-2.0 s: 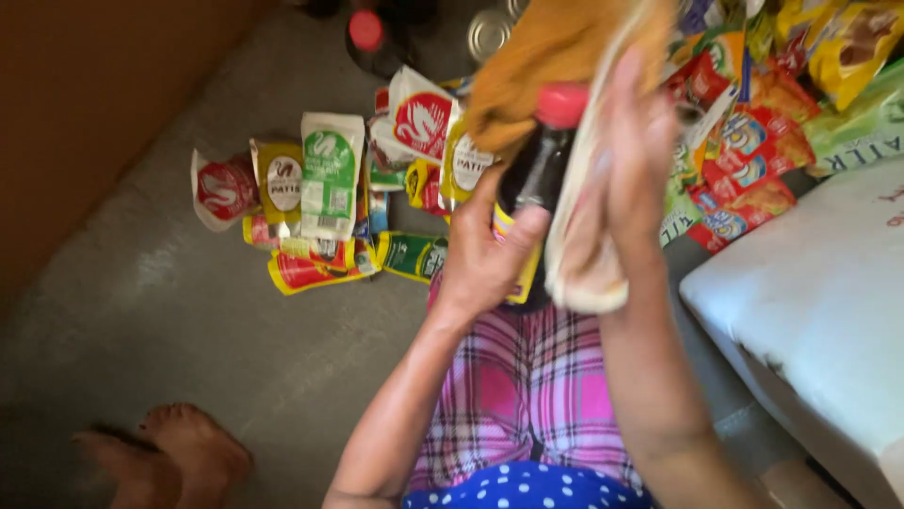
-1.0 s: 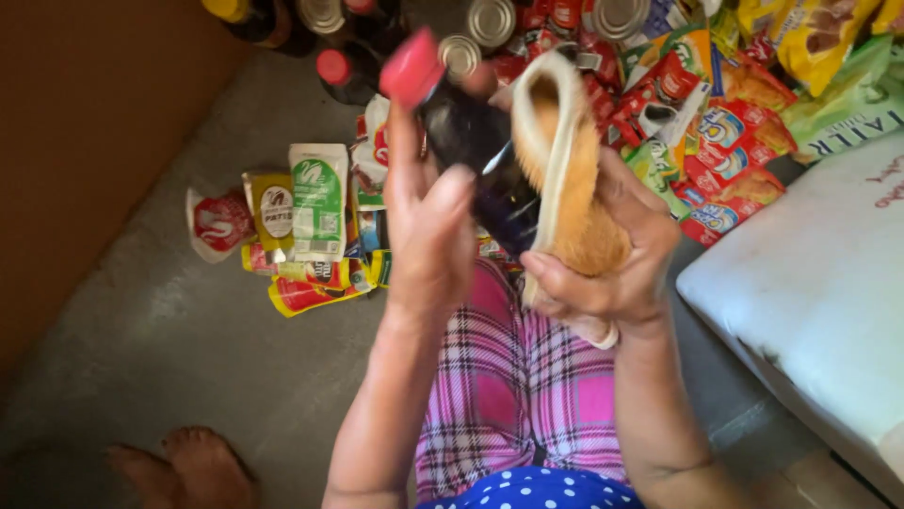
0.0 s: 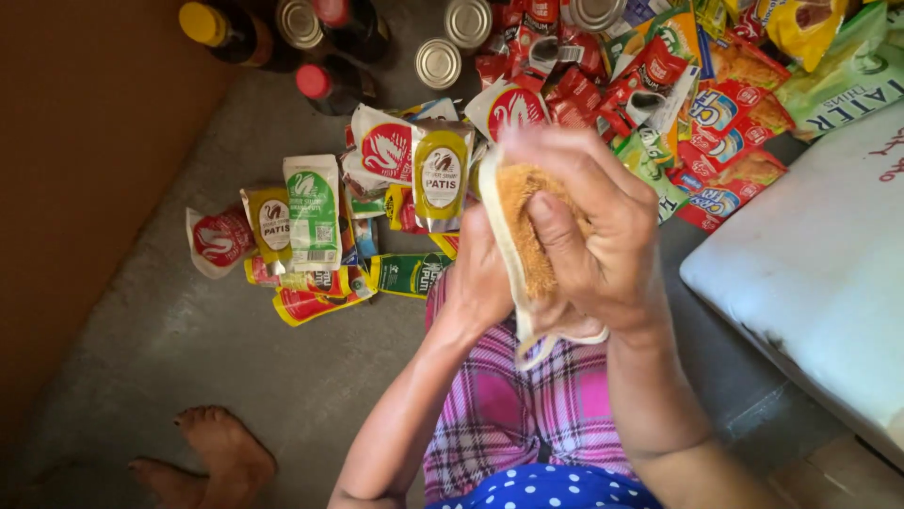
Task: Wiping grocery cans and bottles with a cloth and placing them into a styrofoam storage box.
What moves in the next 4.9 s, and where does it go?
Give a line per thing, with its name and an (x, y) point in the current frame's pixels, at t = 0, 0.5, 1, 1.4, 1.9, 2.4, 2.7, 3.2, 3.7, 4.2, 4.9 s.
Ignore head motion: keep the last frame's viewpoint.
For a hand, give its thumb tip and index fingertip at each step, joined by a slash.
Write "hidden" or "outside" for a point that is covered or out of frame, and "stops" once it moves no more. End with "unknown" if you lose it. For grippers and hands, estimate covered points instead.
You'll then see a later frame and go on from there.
dark sauce bottle with red cap: (503, 209) (504, 203) (496, 219) (572, 156) outside outside outside outside outside hidden hidden
orange cloth with white trim: (537, 240) (544, 163) (594, 224) (564, 136) stops
left hand: (531, 209)/(543, 220) (528, 235)/(522, 171) (366, 222)/(473, 164) (620, 189)/(582, 130) outside outside outside outside outside (843, 332)/(842, 329) (834, 323)/(830, 325)
right hand: (543, 189)/(533, 135) (584, 212)/(577, 150) (626, 163)/(589, 146) (557, 218)/(612, 119) outside outside outside outside (901, 337)/outside (855, 343)/(863, 319) (884, 376)/(888, 381)

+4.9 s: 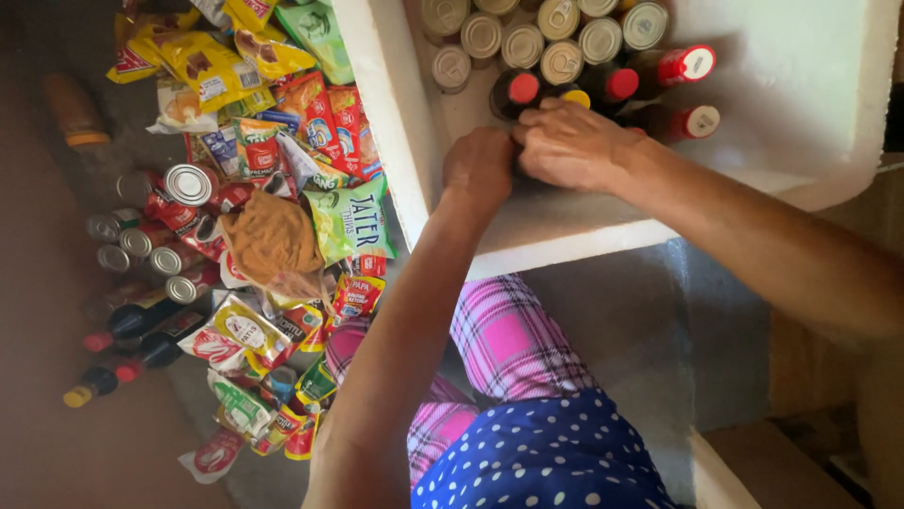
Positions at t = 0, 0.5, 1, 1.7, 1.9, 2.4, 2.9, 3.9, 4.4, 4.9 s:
orange cloth with white trim: (273, 240) (273, 240) (273, 240) (273, 240) (273, 240) (273, 240) (273, 240) (294, 372) (234, 382) (185, 335)
dark sauce bottle with yellow cap and label: (93, 385) (93, 385) (93, 385) (93, 385) (93, 385) (93, 385) (93, 385) (284, 436) (349, 392) (282, 413)
dark bottle with marked yellow cap: hidden (533, 181) (533, 176) (537, 246) stops
left hand: (497, 162)/(505, 160) (494, 152)/(498, 140) (497, 139)/(498, 124) (491, 170)/(448, 101) (426, 233)/(344, 168) (187, 455)/(99, 472) outside outside/(209, 498) (244, 453)/(275, 418) outside/(228, 485)
right hand: (545, 173)/(555, 169) (556, 195)/(555, 175) (548, 171)/(541, 167) (501, 204)/(466, 144) (435, 270)/(363, 230) (195, 469)/(121, 496) outside (211, 506)/(181, 494) outside/(129, 491) (70, 504)/(80, 457)

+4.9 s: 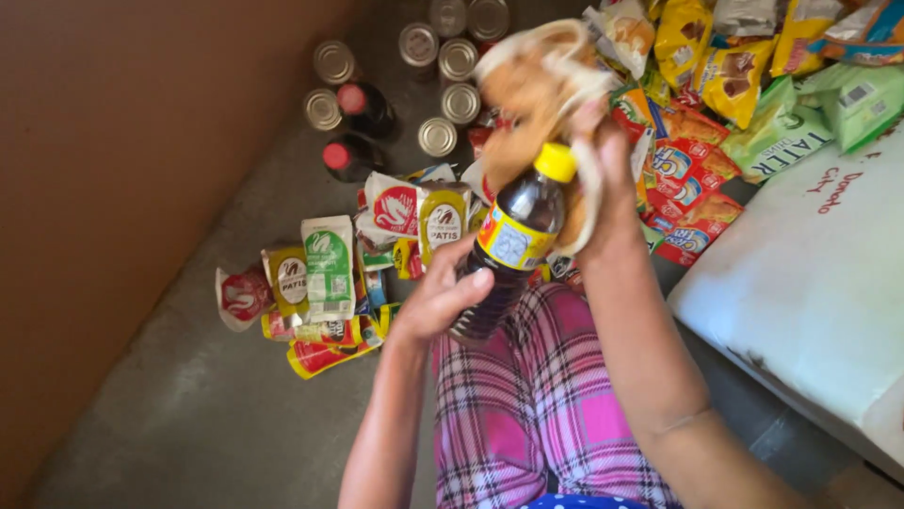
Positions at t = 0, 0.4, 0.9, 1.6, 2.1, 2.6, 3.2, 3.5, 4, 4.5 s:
orange cloth with white trim: (540, 106) (527, 122) (530, 231) (577, 187) (498, 210) (563, 182) (519, 161) stops
dark sauce bottle with yellow cap and label: (511, 243) (506, 260) (465, 163) (459, 220) (432, 191) (459, 213) (622, 198) outside outside outside
left hand: (487, 281)/(512, 243) (480, 253)/(515, 249) (471, 205)/(429, 121) (390, 194)/(409, 161) (405, 167)/(408, 149) (380, 195)/(400, 157) (648, 221)/(704, 162) outside outside outside
right hand: (582, 96)/(553, 73) (548, 166)/(524, 145) (500, 271)/(518, 165) (626, 200)/(609, 148) (477, 258)/(496, 166) (595, 187)/(587, 151) (613, 215)/(676, 150) outside outside outside

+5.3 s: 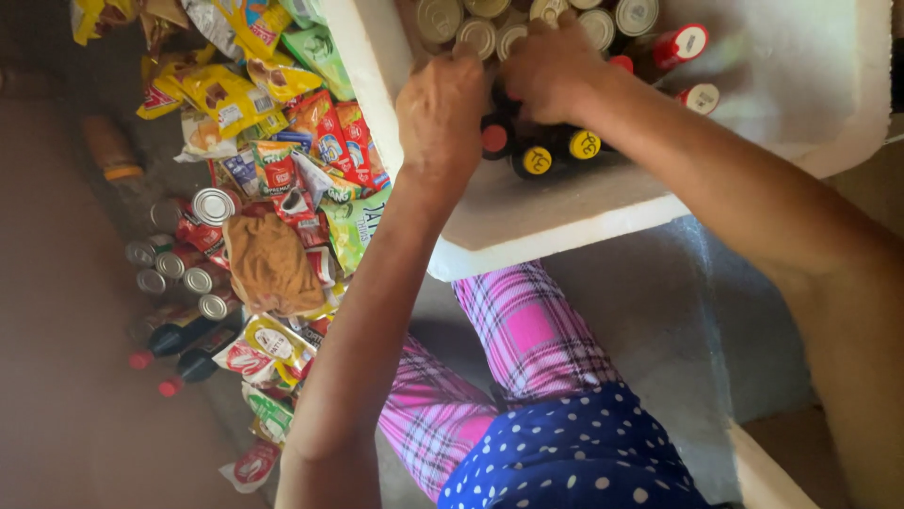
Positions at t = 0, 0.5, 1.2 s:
left hand: (460, 89)/(465, 72) (464, 134)/(476, 125) (502, 194)/(502, 193)
right hand: (522, 122)/(515, 94) (503, 142)/(507, 131) (489, 153)/(492, 148)

